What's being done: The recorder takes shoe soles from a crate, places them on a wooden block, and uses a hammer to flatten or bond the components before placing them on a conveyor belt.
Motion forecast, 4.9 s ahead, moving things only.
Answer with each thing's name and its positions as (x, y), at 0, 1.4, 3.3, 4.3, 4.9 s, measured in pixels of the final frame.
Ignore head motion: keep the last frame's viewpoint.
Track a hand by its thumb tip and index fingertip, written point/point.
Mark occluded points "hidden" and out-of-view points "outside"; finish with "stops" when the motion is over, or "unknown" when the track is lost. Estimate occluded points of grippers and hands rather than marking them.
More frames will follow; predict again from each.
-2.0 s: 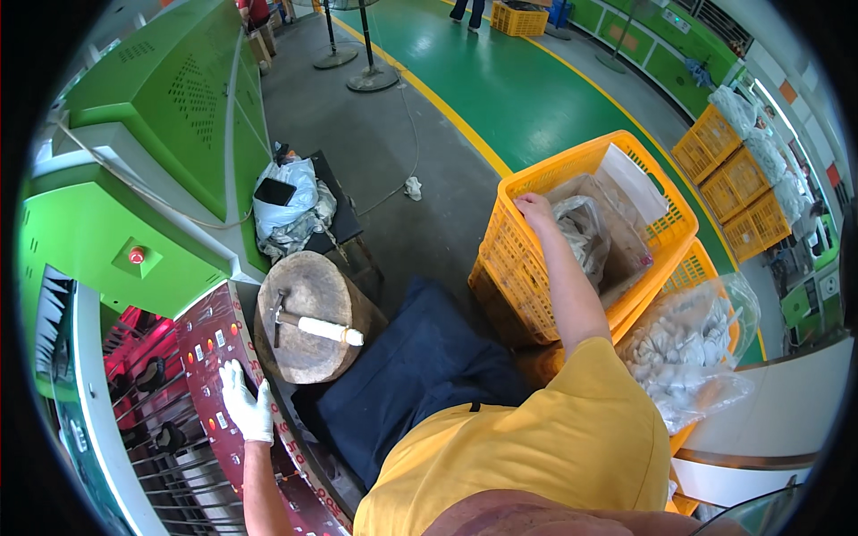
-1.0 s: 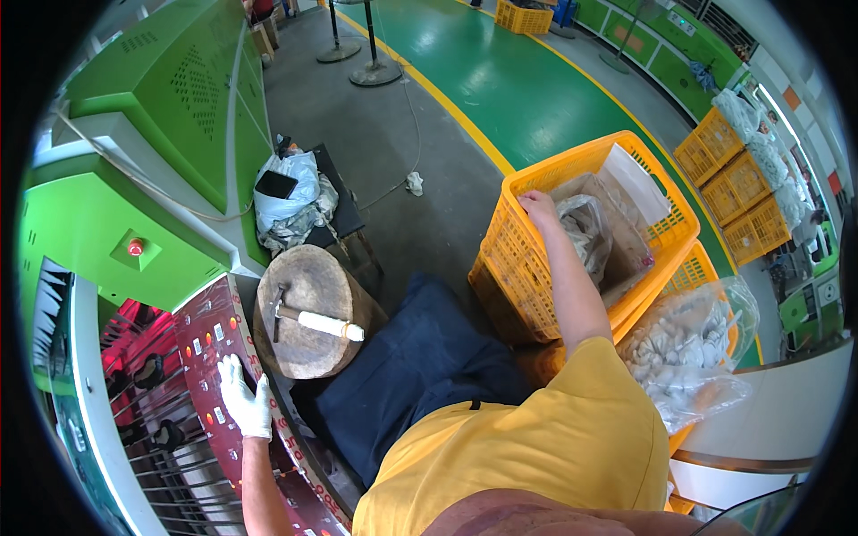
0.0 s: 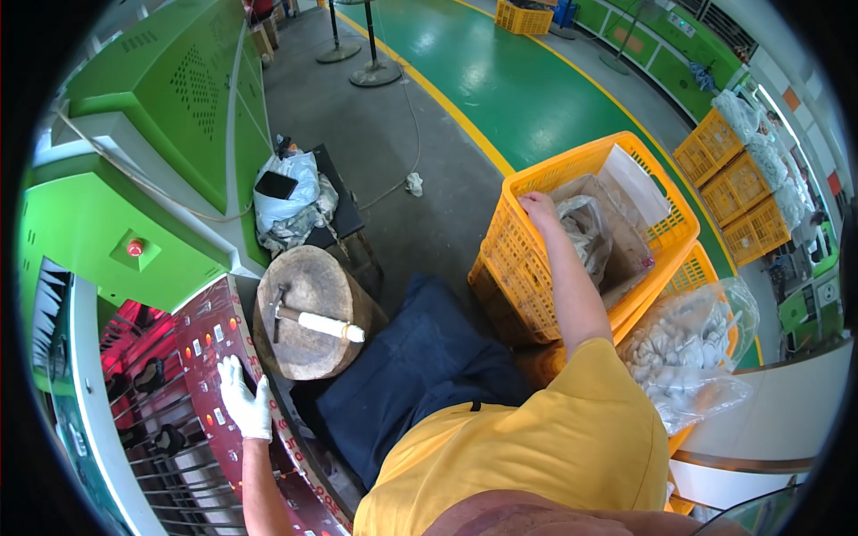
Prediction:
hammer with white-wrapped handle: (314, 322) (314, 322) (306, 322) (370, 312) (355, 336)
black shoe with white insole: hidden hidden (183, 436) (260, 371) (307, 331)
left hand: (261, 384)/(233, 358) (264, 376)/(236, 352) (180, 443)/(179, 436) (228, 370)/(230, 368) (304, 309)/(285, 305)
right hand: (517, 197)/(516, 201) (526, 199)/(527, 199) (329, 323)/(323, 308) (374, 329)/(364, 312) (360, 349)/(354, 338)

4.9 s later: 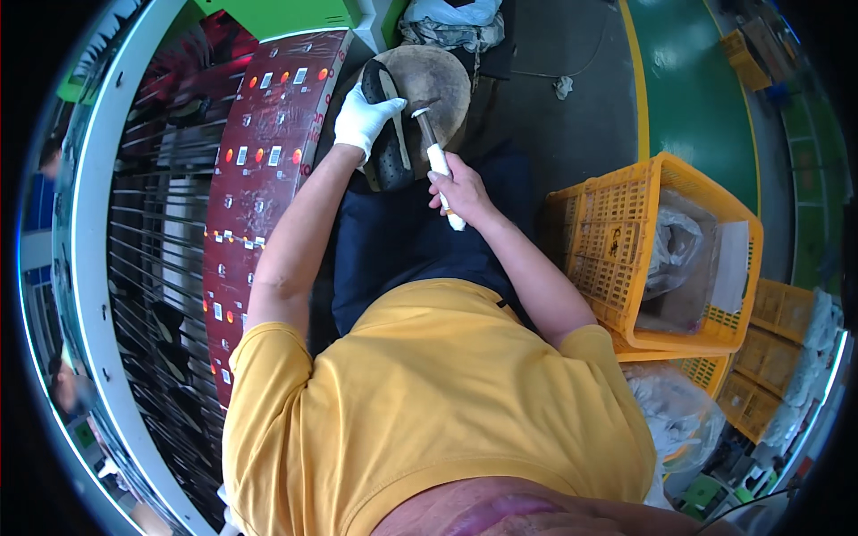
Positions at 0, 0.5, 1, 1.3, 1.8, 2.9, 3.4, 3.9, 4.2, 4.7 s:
hammer with white-wrapped handle: (437, 159) (453, 154) (439, 141) (511, 40) (455, 95) (458, 131) (438, 85) (438, 162) (480, 148) (452, 155)
black shoe with white insole: (386, 126) (394, 209) (399, 218) (400, 217) (401, 217) (400, 216) (398, 219) (393, 216) (358, 147) (343, 133)
left hand: (400, 104)/(382, 90) (399, 183)/(400, 183) (400, 193)/(405, 189) (401, 193)/(406, 188) (401, 195)/(405, 190) (399, 193)/(403, 189) (398, 197)/(402, 192) (398, 195)/(402, 187) (359, 133)/(347, 112) (307, 132)/(319, 114)
right hand: (428, 175)/(428, 162) (447, 176)/(451, 145) (450, 160)/(448, 121) (464, 83)/(486, 64) (449, 136)/(456, 114) (455, 167)/(460, 145) (438, 124)/(449, 106) (450, 176)/(462, 158) (473, 172)/(483, 166) (448, 184)/(464, 165)

